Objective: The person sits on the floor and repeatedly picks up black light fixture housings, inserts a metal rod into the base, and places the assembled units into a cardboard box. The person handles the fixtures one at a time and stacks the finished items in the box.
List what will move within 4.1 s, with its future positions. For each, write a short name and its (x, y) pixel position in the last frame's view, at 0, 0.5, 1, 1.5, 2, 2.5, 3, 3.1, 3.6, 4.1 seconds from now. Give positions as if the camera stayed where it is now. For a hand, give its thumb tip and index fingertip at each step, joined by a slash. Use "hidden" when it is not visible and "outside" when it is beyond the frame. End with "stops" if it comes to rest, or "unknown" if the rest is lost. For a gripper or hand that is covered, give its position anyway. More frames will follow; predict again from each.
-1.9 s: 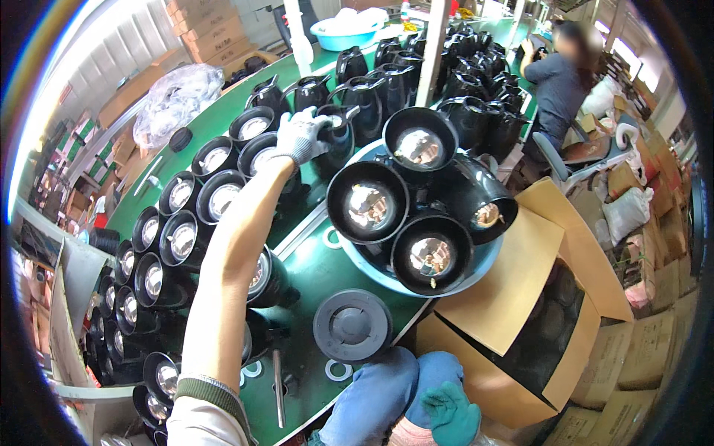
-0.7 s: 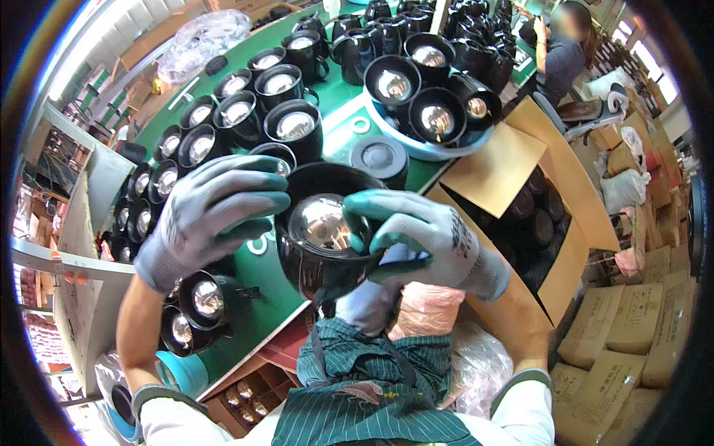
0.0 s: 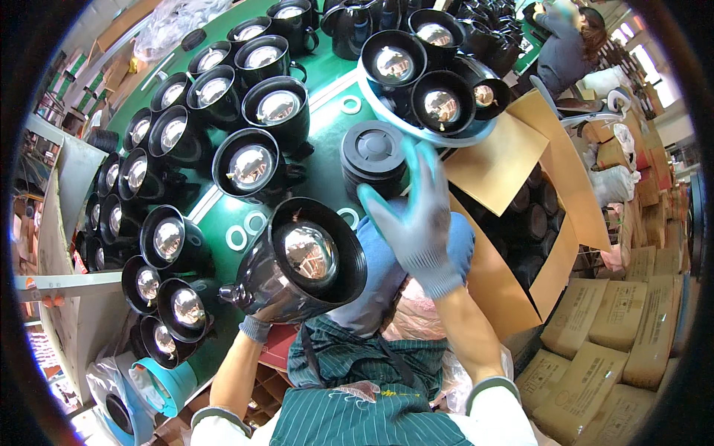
black thermos jug: (296, 265) (310, 263) (348, 284) (343, 262) (355, 256) (377, 261) (385, 282) (373, 276) (394, 280) (395, 314)
round black base cap: (374, 148) (360, 203) (425, 292) (424, 259) (437, 261) (454, 284) (466, 295) (461, 290) (487, 295) (412, 305)
left hand: (292, 283)/(299, 261) (316, 289)/(318, 260) (333, 298)/(345, 263) (304, 253)/(305, 227) (309, 237)/(317, 218) (329, 263)/(337, 234) (344, 268)/(362, 249) (340, 256)/(348, 233) (360, 277)/(361, 236) (299, 253)/(274, 230)
right hand: (365, 203)/(406, 152) (370, 255)/(373, 185) (438, 352)/(427, 265) (440, 293)/(460, 236) (436, 316)/(467, 236) (443, 271)/(448, 242) (463, 275)/(443, 242) (451, 282)/(447, 245) (471, 306)/(471, 261) (399, 323)/(424, 275)

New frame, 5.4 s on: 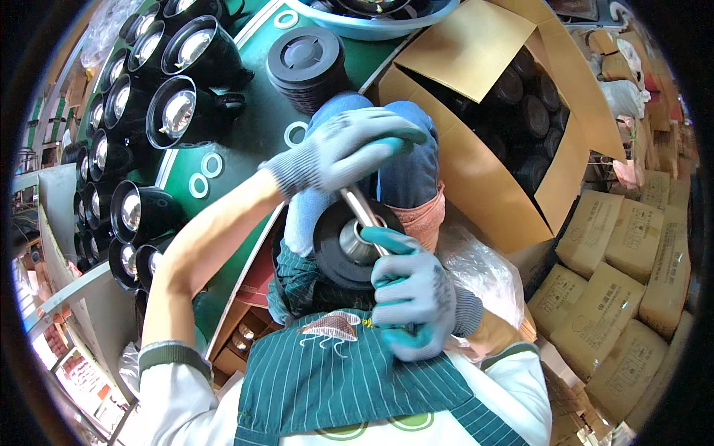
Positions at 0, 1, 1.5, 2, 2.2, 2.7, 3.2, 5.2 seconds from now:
black thermos jug: (351, 259) (374, 203) outside outside stops
black thermos jug: outside outside outside outside outside outside hidden (272, 221)
round black base cap: (355, 242) (460, 177) outside hidden hidden hidden hidden hidden
round black base cap: (303, 55) (303, 55) (303, 55) (303, 55) (303, 55) (303, 55) (303, 55) (297, 219)
metal T-handle socket wrench: (363, 217) (240, 153) stops
left hand: (392, 152)/(417, 130) (258, 180)/(223, 162) (178, 46)/(144, 26) outside outside outside unknown
right hand: (384, 337)/(392, 317) (445, 234)/(460, 175) (441, 96)/(401, 67) (463, 146)/(446, 134) (461, 142)/(444, 130) (460, 136)/(443, 126) (347, 68)/(366, 24) (330, 303)/(277, 227)

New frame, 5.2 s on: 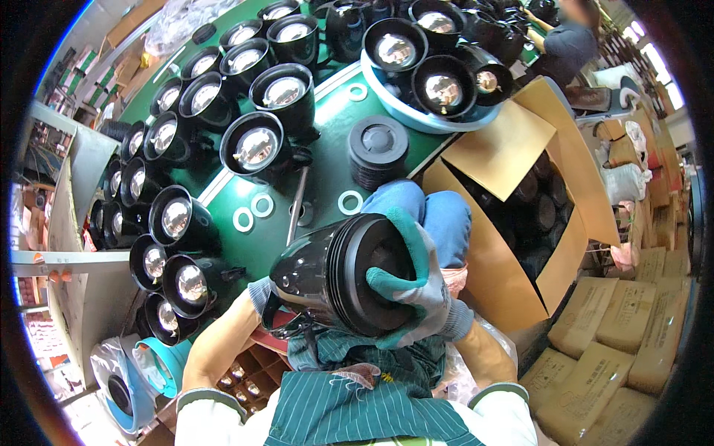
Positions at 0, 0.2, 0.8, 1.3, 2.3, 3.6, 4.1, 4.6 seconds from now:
black thermos jug: (329, 273) (344, 259) (373, 277) (357, 280) (339, 264) (437, 296) (403, 295) (399, 306)
round black base cap: (377, 274) (421, 261) (437, 271) (434, 273) (421, 272) (453, 276) (411, 275) (405, 294)
metal T-handle socket wrench: (298, 207) (298, 207) (298, 207) (298, 207) (298, 207) (298, 207) (400, 223) (420, 258)
left hand: (321, 303)/(338, 258) (303, 252)/(313, 230) (319, 269)/(339, 256) (301, 266)/(302, 238) (275, 227)/(298, 213) (339, 300)/(351, 271) (370, 251)/(385, 209) (403, 310)/(402, 244)
right hand: (379, 346)/(365, 277) (406, 326)/(421, 242) (427, 272)/(428, 235) (417, 307)/(420, 220) (419, 336)/(432, 245) (452, 315)/(460, 247) (424, 317)/(450, 226) (433, 215)/(402, 213)

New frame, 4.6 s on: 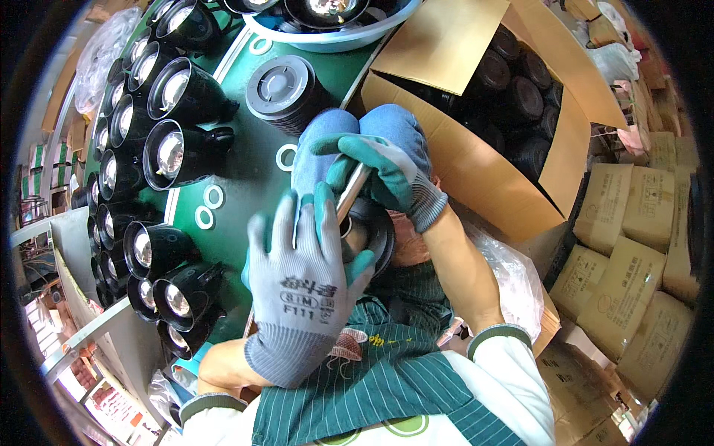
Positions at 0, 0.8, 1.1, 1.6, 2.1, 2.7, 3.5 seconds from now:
black thermos jug: (363, 251) (363, 251) (363, 251) (363, 251) (363, 251) (357, 266) (311, 186)
round black base cap: (363, 234) (363, 234) (363, 234) (363, 234) (363, 234) (352, 245) (390, 113)
metal T-handle socket wrench: (344, 203) (344, 219) (352, 217) (345, 254) (344, 219) (288, 183) (193, 195)
left hand: (354, 267)/(317, 193) (388, 163)/(398, 161) (445, 165)/(456, 154) (361, 255)/(336, 238) (364, 262)/(322, 200) (304, 215)/(273, 160) (237, 256)/(213, 202)
right hand: (351, 142)/(317, 153) (387, 346)/(400, 322) (321, 351)/(324, 314) (482, 138)/(430, 116) (381, 145)/(379, 160) (354, 302)/(365, 214) (422, 154)/(363, 134)

